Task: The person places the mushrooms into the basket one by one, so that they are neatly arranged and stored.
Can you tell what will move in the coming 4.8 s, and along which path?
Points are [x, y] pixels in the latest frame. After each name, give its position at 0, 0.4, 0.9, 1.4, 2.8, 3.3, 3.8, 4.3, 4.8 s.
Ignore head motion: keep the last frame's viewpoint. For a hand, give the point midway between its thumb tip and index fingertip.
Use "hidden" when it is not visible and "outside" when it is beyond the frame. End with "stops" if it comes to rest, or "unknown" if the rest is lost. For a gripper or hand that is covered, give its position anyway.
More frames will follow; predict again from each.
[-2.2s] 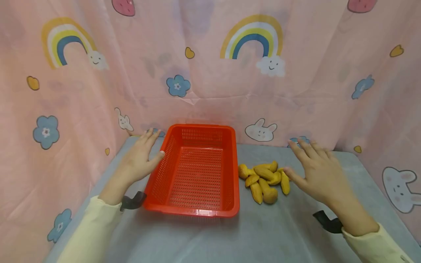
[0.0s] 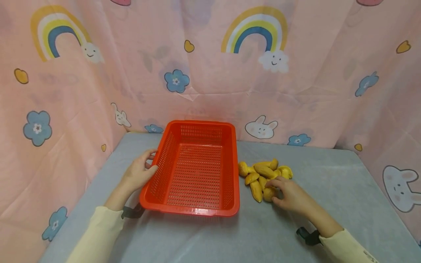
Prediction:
yellow mushroom with round brownish cap: [267, 191] [267, 192] [267, 192] [267, 191] [265, 170] [253, 157] [238, 146] [218, 139] [198, 136]
right hand: [274, 192] [274, 193] [274, 194] [274, 193] [272, 174] [260, 161] [245, 151] [226, 142] [207, 140]

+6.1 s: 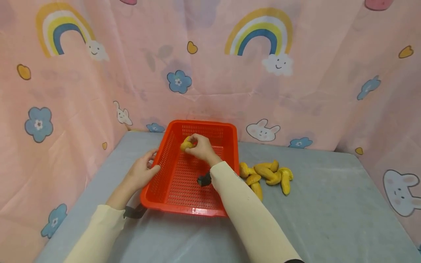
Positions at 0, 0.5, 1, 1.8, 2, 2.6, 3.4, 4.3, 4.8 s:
right hand: [193, 146] [192, 149] [193, 152] [188, 144] [187, 141] [194, 137] [209, 136] [241, 152] [252, 165]

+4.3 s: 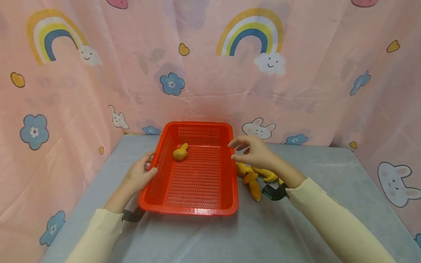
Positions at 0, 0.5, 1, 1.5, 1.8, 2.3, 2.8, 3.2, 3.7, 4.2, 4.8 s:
yellow mushroom with flat cap: [253, 186] [253, 186] [253, 186] [253, 187] [253, 187] [254, 187] [253, 187] [253, 186] [254, 178] [253, 167] [243, 157]
right hand: [236, 152] [248, 165] [252, 176] [253, 179] [254, 179] [252, 180] [251, 180] [253, 177] [255, 169] [256, 159] [246, 148]

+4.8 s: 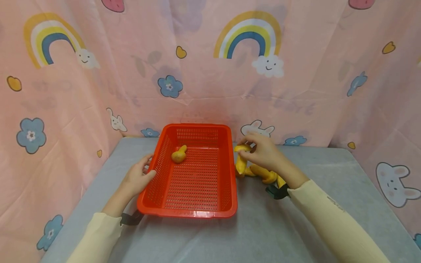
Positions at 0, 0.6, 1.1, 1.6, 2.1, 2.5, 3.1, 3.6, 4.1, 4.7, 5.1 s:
yellow mushroom with flat cap: [241, 159] [225, 150] [211, 148] [202, 146] [198, 144] [192, 146] [188, 150] [190, 152] [192, 154] stops
right hand: [244, 150] [228, 142] [214, 139] [207, 138] [203, 136] [198, 139] [195, 142] [196, 143] [197, 146] [197, 146] [193, 139]

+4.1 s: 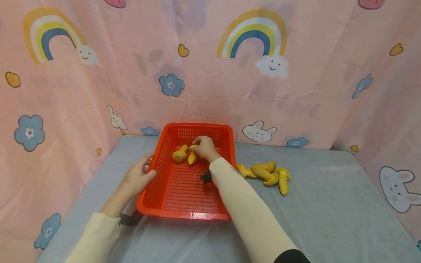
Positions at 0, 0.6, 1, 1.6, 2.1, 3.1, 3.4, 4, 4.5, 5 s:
right hand: [198, 146] [198, 147] [194, 139] [192, 134] [199, 134] [228, 142] [237, 146] [246, 162] [246, 170] [244, 173]

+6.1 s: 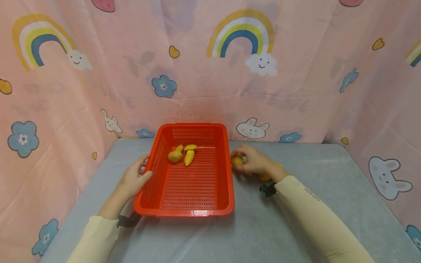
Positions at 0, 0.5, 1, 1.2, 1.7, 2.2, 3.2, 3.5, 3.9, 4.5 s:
yellow mushroom with slender stem: [240, 164] [241, 160] [242, 153] [240, 149] [224, 143] [211, 144] [200, 146] stops
right hand: [239, 162] [240, 157] [241, 147] [239, 143] [224, 137] [211, 138] [202, 138] [203, 138] [204, 140] [204, 142]

